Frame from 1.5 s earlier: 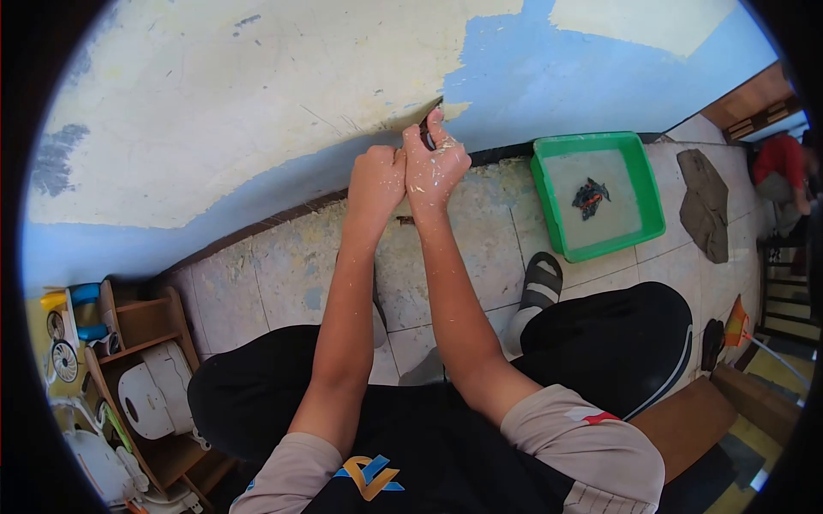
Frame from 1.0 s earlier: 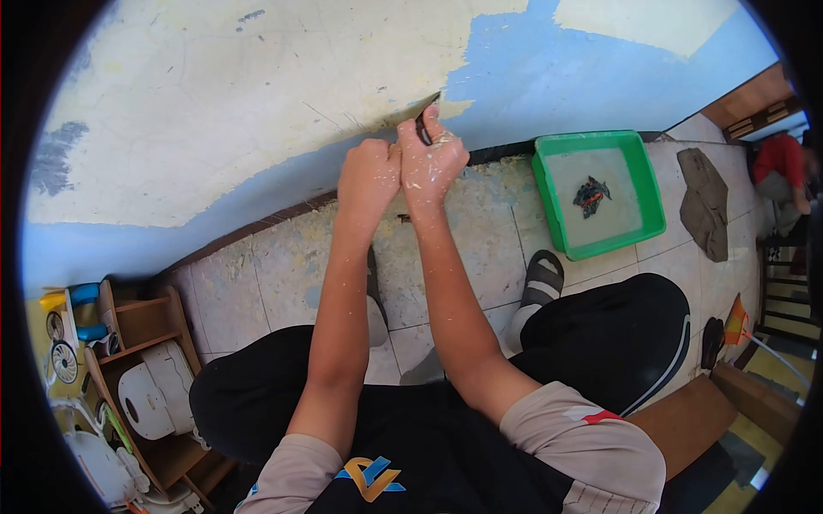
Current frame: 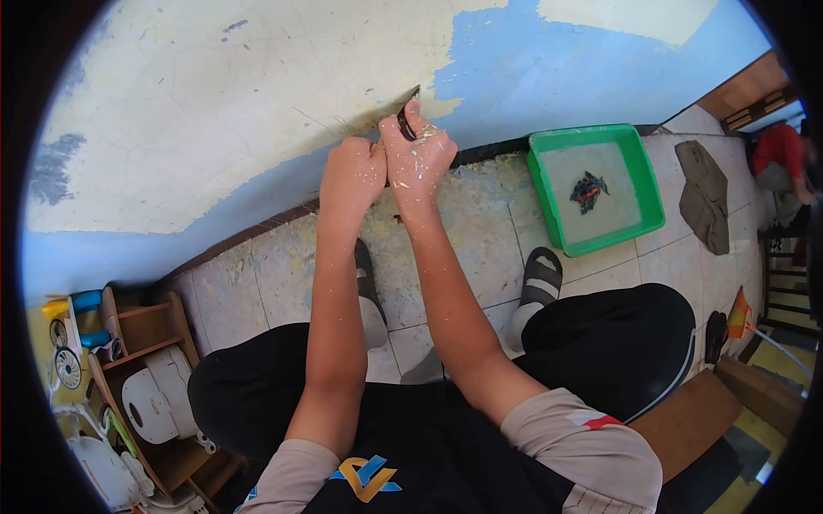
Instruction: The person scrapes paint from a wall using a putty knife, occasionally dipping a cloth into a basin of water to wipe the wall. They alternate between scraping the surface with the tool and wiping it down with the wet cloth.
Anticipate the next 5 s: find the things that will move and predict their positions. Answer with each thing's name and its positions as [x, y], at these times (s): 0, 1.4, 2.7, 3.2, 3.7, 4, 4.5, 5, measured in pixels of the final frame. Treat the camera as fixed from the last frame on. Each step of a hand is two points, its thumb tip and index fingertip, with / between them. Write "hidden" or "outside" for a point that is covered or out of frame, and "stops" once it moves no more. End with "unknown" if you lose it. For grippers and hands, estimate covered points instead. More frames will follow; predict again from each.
putty knife with wooden handle: [405, 123] [402, 120] [418, 116] [414, 116] [407, 118] [424, 114] [418, 115] [434, 113]
left hand: [384, 138]/[371, 164] [382, 135]/[369, 161] [398, 135]/[385, 165] [396, 135]/[383, 165] [390, 136]/[375, 163] [404, 132]/[388, 158] [392, 132]/[378, 157] [408, 131]/[394, 155]
right hand: [396, 112]/[411, 112] [392, 108]/[411, 102] [414, 104]/[431, 96] [404, 106]/[424, 99] [400, 106]/[413, 103] [417, 106]/[435, 96] [409, 105]/[424, 101] [427, 99]/[441, 97]

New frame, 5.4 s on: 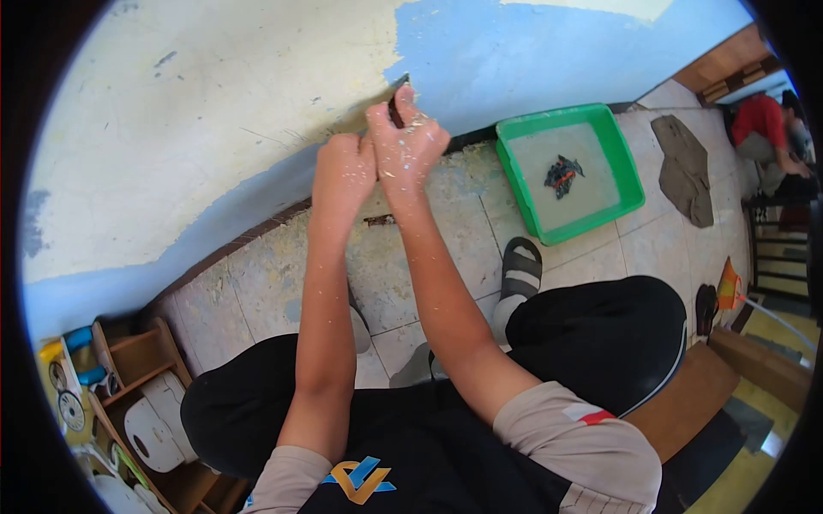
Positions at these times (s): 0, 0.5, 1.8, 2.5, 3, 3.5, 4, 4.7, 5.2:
putty knife with wooden handle: [393, 112] [382, 118] [376, 118] [369, 126] [458, 90] [282, 123] [179, 186] [324, 174] [436, 116]
left hand: [374, 131]/[361, 159] [362, 142]/[351, 169] [359, 141]/[350, 170] [348, 129]/[388, 165] [411, 105]/[448, 135] [275, 140]/[271, 90] [158, 190]/[168, 150] [330, 182]/[335, 152] [451, 116]/[422, 99]
right hand: [387, 100]/[399, 99] [369, 111]/[391, 96] [362, 111]/[383, 100] [427, 105]/[436, 89] [429, 113]/[429, 126] [334, 134]/[312, 93] [317, 230]/[256, 236] [468, 226]/[463, 219] [457, 180]/[440, 153]

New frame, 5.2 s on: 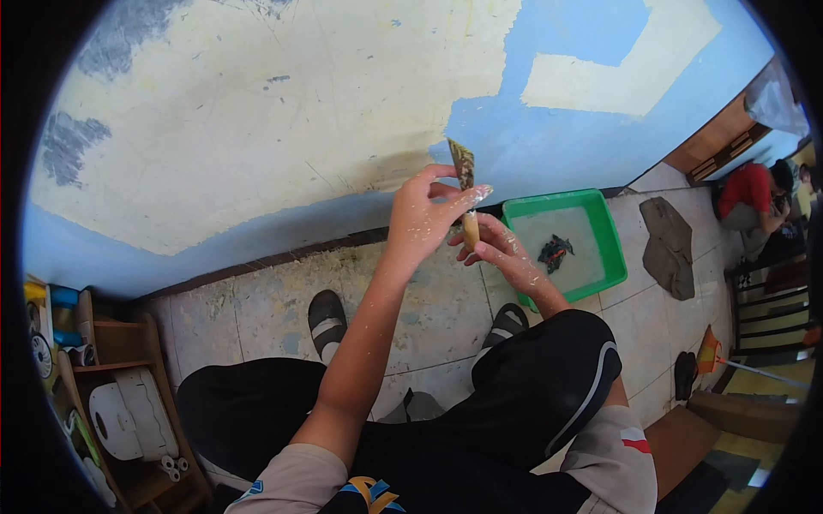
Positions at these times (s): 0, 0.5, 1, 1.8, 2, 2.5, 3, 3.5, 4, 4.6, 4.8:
putty knife with wooden handle: [467, 190] [516, 179] [516, 149] [512, 145] [513, 145] [508, 150] [489, 173] [511, 145] [511, 146] [504, 152] [501, 160]
left hand: [480, 193]/[458, 175] [526, 188]/[503, 166] [450, 177]/[455, 173] [451, 180]/[458, 178] [450, 182]/[457, 181] [446, 190]/[453, 189] [449, 198]/[455, 198] [441, 196]/[447, 198] [442, 196]/[448, 198] [448, 197]/[454, 191] [449, 196]/[455, 191]
right hand: [476, 242]/[463, 220] [512, 199]/[497, 210] [522, 156]/[501, 187] [514, 155]/[496, 182] [515, 154]/[496, 182] [506, 158]/[493, 175] [491, 183]/[483, 205] [511, 154]/[494, 182] [512, 154]/[490, 181] [499, 160]/[492, 180] [499, 168]/[490, 190]

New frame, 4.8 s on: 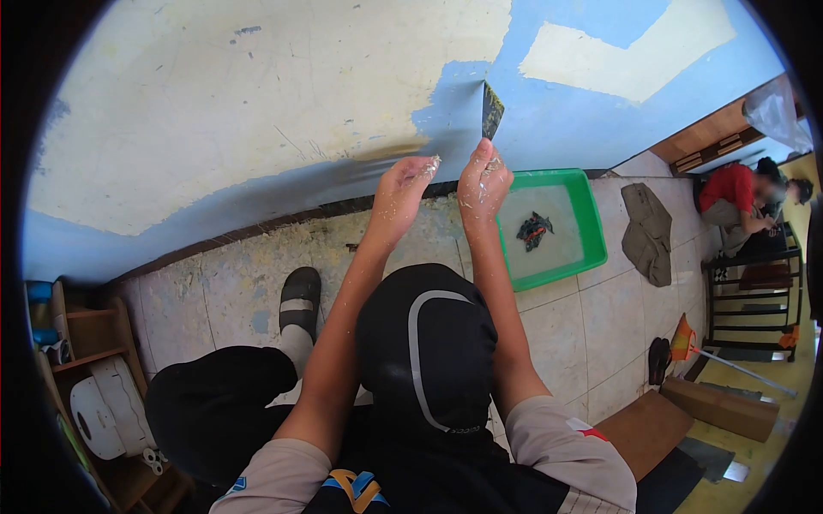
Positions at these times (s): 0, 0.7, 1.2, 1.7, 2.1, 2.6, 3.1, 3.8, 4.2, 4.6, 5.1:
putty knife with wooden handle: [490, 131] [474, 155] [458, 178] [459, 184] [444, 176] [450, 172] [447, 172] [471, 169] [478, 169] [464, 177] [453, 166]
left hand: [431, 166]/[438, 161] [413, 167]/[420, 165] [404, 170]/[411, 171] [398, 170]/[404, 173] [382, 174]/[393, 181] [397, 174]/[406, 182] [418, 171]/[422, 179] [445, 167]/[447, 171] [451, 164]/[453, 168] [454, 163]/[447, 169] [458, 161]/[447, 171]
right hand: [489, 139]/[476, 162] [471, 163]/[463, 183] [454, 187]/[449, 200] [460, 191]/[456, 206] [444, 186]/[473, 189] [451, 185]/[484, 172] [450, 186]/[483, 180] [474, 183]/[506, 180] [480, 181]/[513, 183] [466, 188]/[479, 206] [454, 188]/[455, 204]

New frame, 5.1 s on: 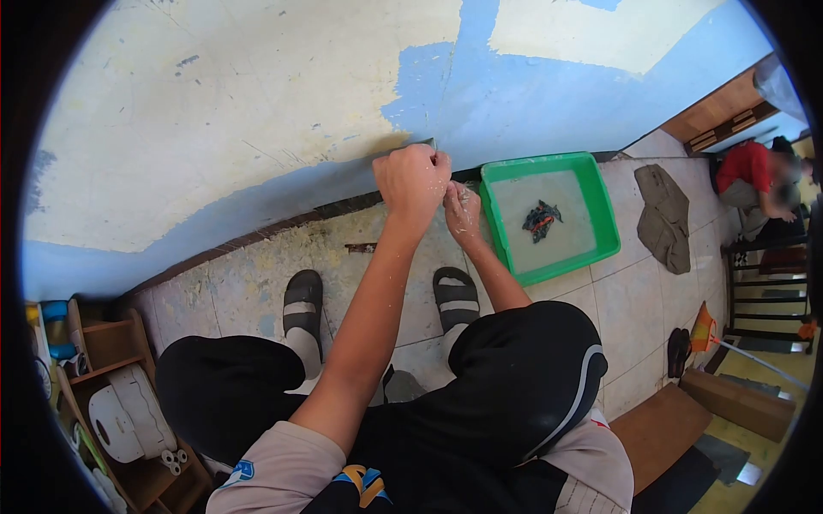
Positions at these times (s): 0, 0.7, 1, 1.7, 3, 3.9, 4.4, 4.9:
putty knife with wooden handle: [440, 159] [436, 158] [452, 182] [404, 219] [417, 227] [440, 221] [423, 227] [421, 227]
dark wet cloth with orange marks: [541, 220] [541, 220] [541, 220] [539, 215] [543, 221] [501, 208] [429, 210] [441, 233]
left hand: [441, 153]/[430, 165] [437, 155]/[427, 167] [449, 182]/[429, 172] [405, 241]/[406, 249] [411, 251]/[403, 238] [439, 246]/[428, 234] [425, 244]/[417, 228] [421, 246]/[407, 227]
right hand: [444, 181]/[449, 198] [439, 184]/[436, 204] [455, 193]/[441, 219] [528, 224]/[535, 213] [552, 208]/[548, 210] [482, 211]/[496, 203] [426, 212]/[434, 198] [437, 208]/[429, 212]

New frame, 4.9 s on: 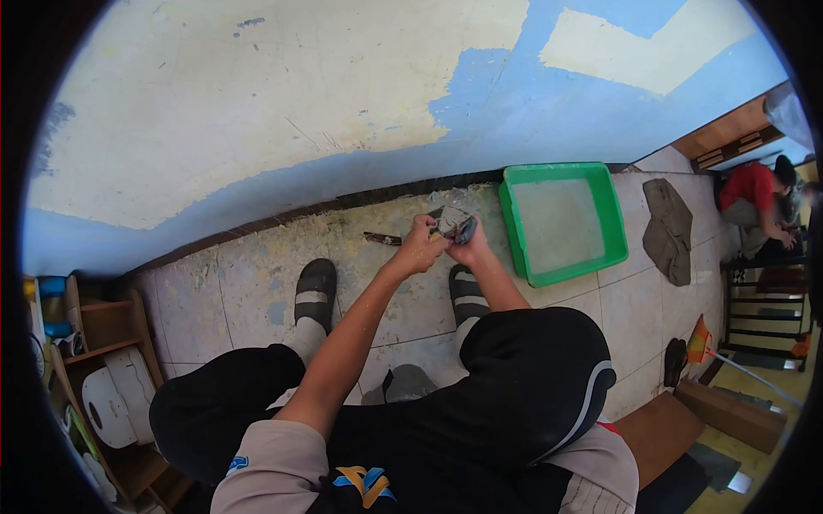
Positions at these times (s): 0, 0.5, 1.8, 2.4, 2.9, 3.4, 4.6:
putty knife with wooden handle: [446, 222] [441, 226] [465, 184] [462, 175] [454, 166] stops
dark wet cloth with orange marks: [464, 230] [511, 199] [539, 241] stops
left hand: [446, 241]/[433, 222] [437, 253]/[429, 236] [461, 195]/[473, 194] [458, 171]/[467, 179] [450, 156]/[458, 168] [449, 155]/[457, 168] [453, 149]/[467, 160]
right hand: [461, 206]/[453, 209] [527, 181]/[520, 183] [477, 213]/[461, 213] [465, 191]/[457, 202] [451, 180]/[444, 190] [448, 182]/[441, 196] [456, 177]/[454, 195]

